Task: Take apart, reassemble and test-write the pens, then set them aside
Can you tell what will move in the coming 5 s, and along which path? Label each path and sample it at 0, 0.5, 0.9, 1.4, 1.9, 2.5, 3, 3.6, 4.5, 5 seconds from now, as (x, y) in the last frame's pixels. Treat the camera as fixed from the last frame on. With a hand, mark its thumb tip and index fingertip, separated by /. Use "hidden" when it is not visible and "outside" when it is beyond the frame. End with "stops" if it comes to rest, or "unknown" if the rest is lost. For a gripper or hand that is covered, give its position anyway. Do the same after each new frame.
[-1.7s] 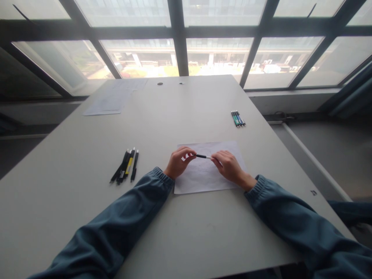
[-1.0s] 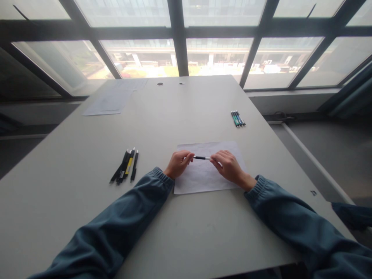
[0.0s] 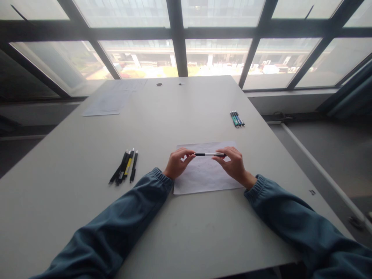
white pen with black grip: (209, 154) (224, 151) (228, 157) (228, 154) (231, 151) (228, 155) (226, 157) (230, 155) (214, 158) (207, 151)
right hand: (212, 158)/(216, 155) (233, 139)/(228, 145) (239, 138)/(237, 151) (238, 138)/(227, 145) (224, 146)/(222, 147) (217, 153)/(218, 156) (216, 155)/(218, 158) (218, 151)/(220, 155) (213, 159)/(209, 156) (224, 147)/(214, 149)

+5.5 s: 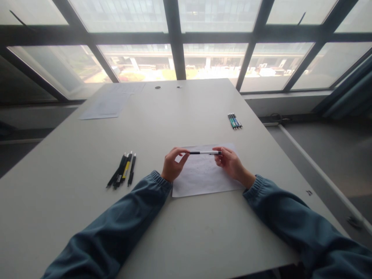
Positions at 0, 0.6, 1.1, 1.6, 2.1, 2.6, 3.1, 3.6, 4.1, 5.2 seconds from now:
white pen with black grip: (204, 153) (204, 154) (200, 152) (202, 150) (246, 115) (242, 119) stops
left hand: (188, 154)/(189, 154) (191, 154)/(191, 154) (187, 152)/(187, 151) (187, 153)/(184, 143) (187, 156)/(190, 154) (189, 157)/(191, 156) (189, 157)/(191, 156) (189, 157)/(191, 157) (189, 157)/(191, 157) (191, 161)/(194, 157)
right hand: (221, 148)/(214, 150) (218, 150)/(215, 150) (213, 154)/(213, 153) (219, 152)/(217, 155) (253, 124)/(250, 125) (246, 126)/(245, 127) (244, 128)/(244, 128) (243, 128)/(243, 128) stops

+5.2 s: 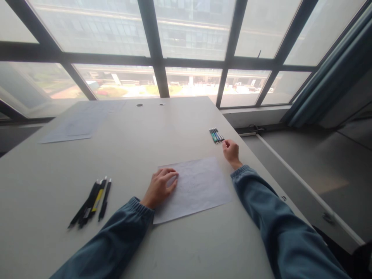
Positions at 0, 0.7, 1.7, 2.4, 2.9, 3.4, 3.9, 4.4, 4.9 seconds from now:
yellow pen with black grip: (98, 199) (98, 199) (98, 199) (101, 196) (152, 174) (179, 171) (189, 170) stops
left hand: (176, 180)/(179, 175) (175, 181)/(178, 175) (85, 203)/(86, 200) (98, 199)/(95, 203) (156, 179)/(152, 177) (188, 173)/(179, 170) (176, 176)/(176, 171) (174, 173)/(173, 170) (173, 172)/(173, 170)
right hand: (224, 142)/(222, 144) (196, 174)/(193, 172) (196, 174)/(194, 173) (196, 174)/(193, 173) (197, 171)/(193, 172) (194, 176)/(193, 173) (202, 169)/(201, 167) (204, 166)/(204, 165) (204, 166)/(204, 164)

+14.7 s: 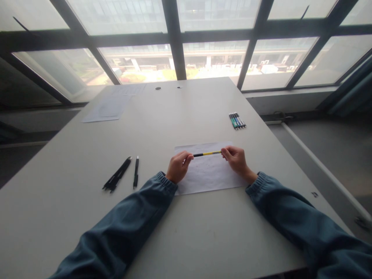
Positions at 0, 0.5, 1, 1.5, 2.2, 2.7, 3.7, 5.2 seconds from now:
left hand: (192, 156)/(192, 161) (193, 156)/(193, 156) (193, 156)/(193, 157) (191, 156)/(190, 164) (194, 156)/(191, 148) (193, 155)/(193, 154) (190, 155)/(189, 165) (193, 156)/(194, 154)
right hand: (222, 149)/(223, 157) (221, 149)/(222, 154) (219, 151)/(220, 158) (218, 153)/(218, 158) (221, 150)/(220, 155) (221, 150)/(221, 156) (219, 154)/(217, 152) (221, 152)/(219, 149)

